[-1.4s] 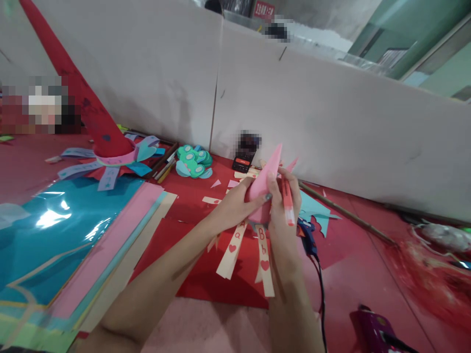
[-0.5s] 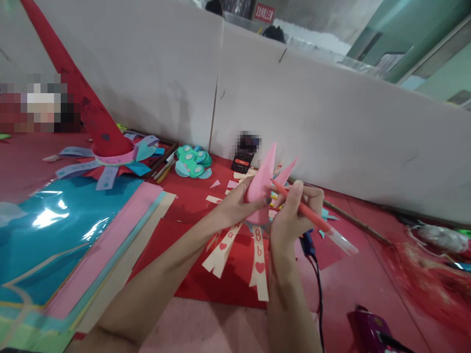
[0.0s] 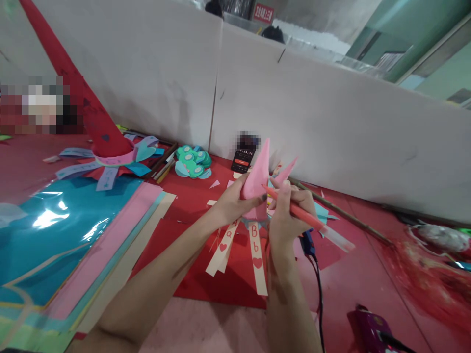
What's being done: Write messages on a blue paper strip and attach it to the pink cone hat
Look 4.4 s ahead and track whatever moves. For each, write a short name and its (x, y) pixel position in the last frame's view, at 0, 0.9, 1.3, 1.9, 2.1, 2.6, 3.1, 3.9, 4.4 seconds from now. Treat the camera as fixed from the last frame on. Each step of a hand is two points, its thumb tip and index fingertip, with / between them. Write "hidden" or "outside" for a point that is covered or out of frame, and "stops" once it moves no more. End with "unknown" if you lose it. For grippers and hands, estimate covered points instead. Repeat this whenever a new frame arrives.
red marker pen: (308, 218) (306, 216) (300, 217) (298, 216) (299, 217) (304, 220) (301, 218) (297, 216) (297, 215)
left hand: (267, 195)/(262, 178) (266, 192)/(261, 180) (263, 189)/(258, 179) (261, 192)/(258, 181) (261, 192)/(257, 183) (265, 194)/(263, 185) (266, 197)/(265, 187) (262, 196)/(263, 188) (262, 197)/(261, 187)
right hand: (284, 185)/(281, 203) (298, 187)/(284, 187) (282, 183)/(279, 194) (277, 184)/(271, 196) (283, 186)/(271, 194) (277, 183)/(276, 204) (275, 183)/(273, 200) (267, 182)/(267, 196) (265, 183)/(265, 200)

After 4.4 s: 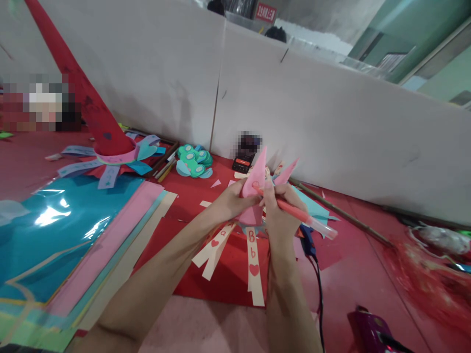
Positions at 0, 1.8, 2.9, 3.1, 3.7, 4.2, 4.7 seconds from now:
red marker pen: (300, 215) hidden (322, 219) (315, 219) (308, 218) (307, 217) (311, 217)
left hand: (264, 197)/(263, 187) (267, 206)/(265, 192) stops

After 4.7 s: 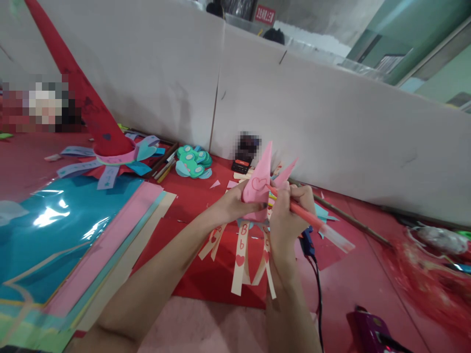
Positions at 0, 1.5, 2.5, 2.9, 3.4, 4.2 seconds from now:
pink cone hat with lettered strips: (257, 189) (252, 185) (229, 194) (234, 192) stops
red marker pen: (309, 218) (330, 219) (260, 204) (246, 204) (240, 205) (252, 205)
left hand: (266, 206)/(265, 185) (261, 199)/(255, 178) (219, 178)/(222, 167) (226, 181)/(231, 178) (227, 186)/(234, 185) (239, 204)/(235, 177)
right hand: (286, 184)/(288, 206) (324, 187)/(319, 191) (262, 187)/(258, 187) (245, 188)/(241, 185) (232, 193)/(238, 186) (256, 191)/(254, 186)

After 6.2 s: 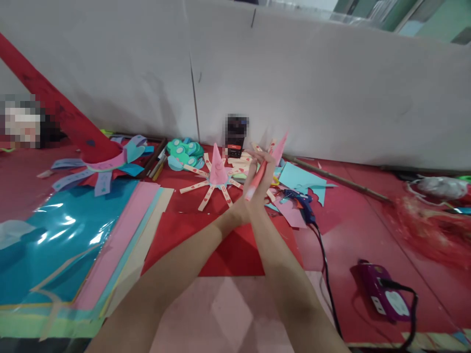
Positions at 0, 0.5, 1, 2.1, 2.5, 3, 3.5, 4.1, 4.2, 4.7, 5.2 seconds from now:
red marker pen: hidden (294, 200) hidden (313, 215) (314, 214) (321, 215) (316, 215) (310, 212) (309, 214) (254, 223) (257, 212)
light blue paper strip: (273, 207) hidden hidden hidden hidden hidden (263, 203) (255, 202) stops
blue hot glue gun: (302, 204) (302, 204) hidden (303, 195) (303, 196) (315, 193) (310, 198) (297, 200) stops

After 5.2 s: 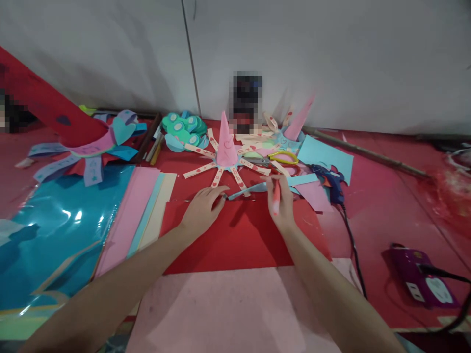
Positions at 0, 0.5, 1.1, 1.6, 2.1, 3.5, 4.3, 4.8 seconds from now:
red marker pen: (277, 197) (264, 198) (262, 198) (258, 202) (256, 203) (252, 203) (250, 202) (254, 200)
light blue paper strip: (269, 185) (270, 185) (272, 189) (271, 189) (271, 189) (277, 189) stops
left hand: (222, 198)/(227, 189) (222, 199)/(229, 193) (224, 200)/(231, 193) (229, 204)/(233, 188) (228, 205)/(234, 193) (232, 211)/(238, 189) (235, 209)/(237, 193) (234, 207)/(240, 194)
right hand: (267, 180)/(266, 181) (261, 186)/(260, 183) (259, 189)/(260, 186) (256, 190)/(254, 189) (253, 192)/(253, 189) (252, 191)/(250, 188) (248, 191)/(248, 187) (255, 188)/(251, 185)

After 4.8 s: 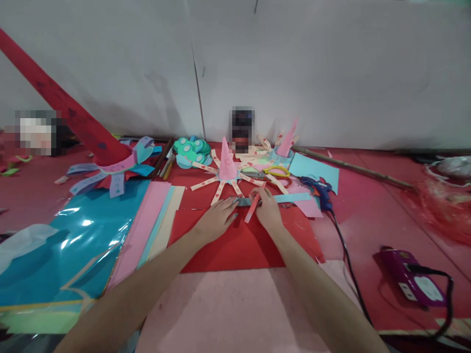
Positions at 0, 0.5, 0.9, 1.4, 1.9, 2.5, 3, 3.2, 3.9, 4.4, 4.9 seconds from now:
red marker pen: (252, 207) (262, 205) (269, 203) (274, 202) (288, 199) (244, 227) (248, 231) (255, 227) (273, 204) (270, 205) (267, 211)
light blue paper strip: (273, 199) (253, 196) (248, 195) (247, 193) (254, 188) (251, 201) (249, 203) (244, 200) (240, 193) stops
left hand: (235, 214)/(240, 202) (221, 196)/(225, 189) (216, 193)/(214, 180) (222, 204)/(229, 205) (211, 196)/(215, 196) (225, 200)/(228, 206) (225, 200)/(225, 210) (223, 201)/(222, 208) (220, 197)/(219, 203) (218, 197)/(218, 202) (211, 191)/(211, 198)
right hand: (253, 196)/(250, 194) (257, 189)/(255, 189) (264, 187)/(263, 189) (271, 188)/(274, 184) (285, 188)/(293, 182) (235, 222)/(229, 215) (233, 225)/(229, 221) (240, 214)/(235, 209) (260, 190)/(265, 192) (258, 193)/(267, 191) (263, 199)/(270, 195)

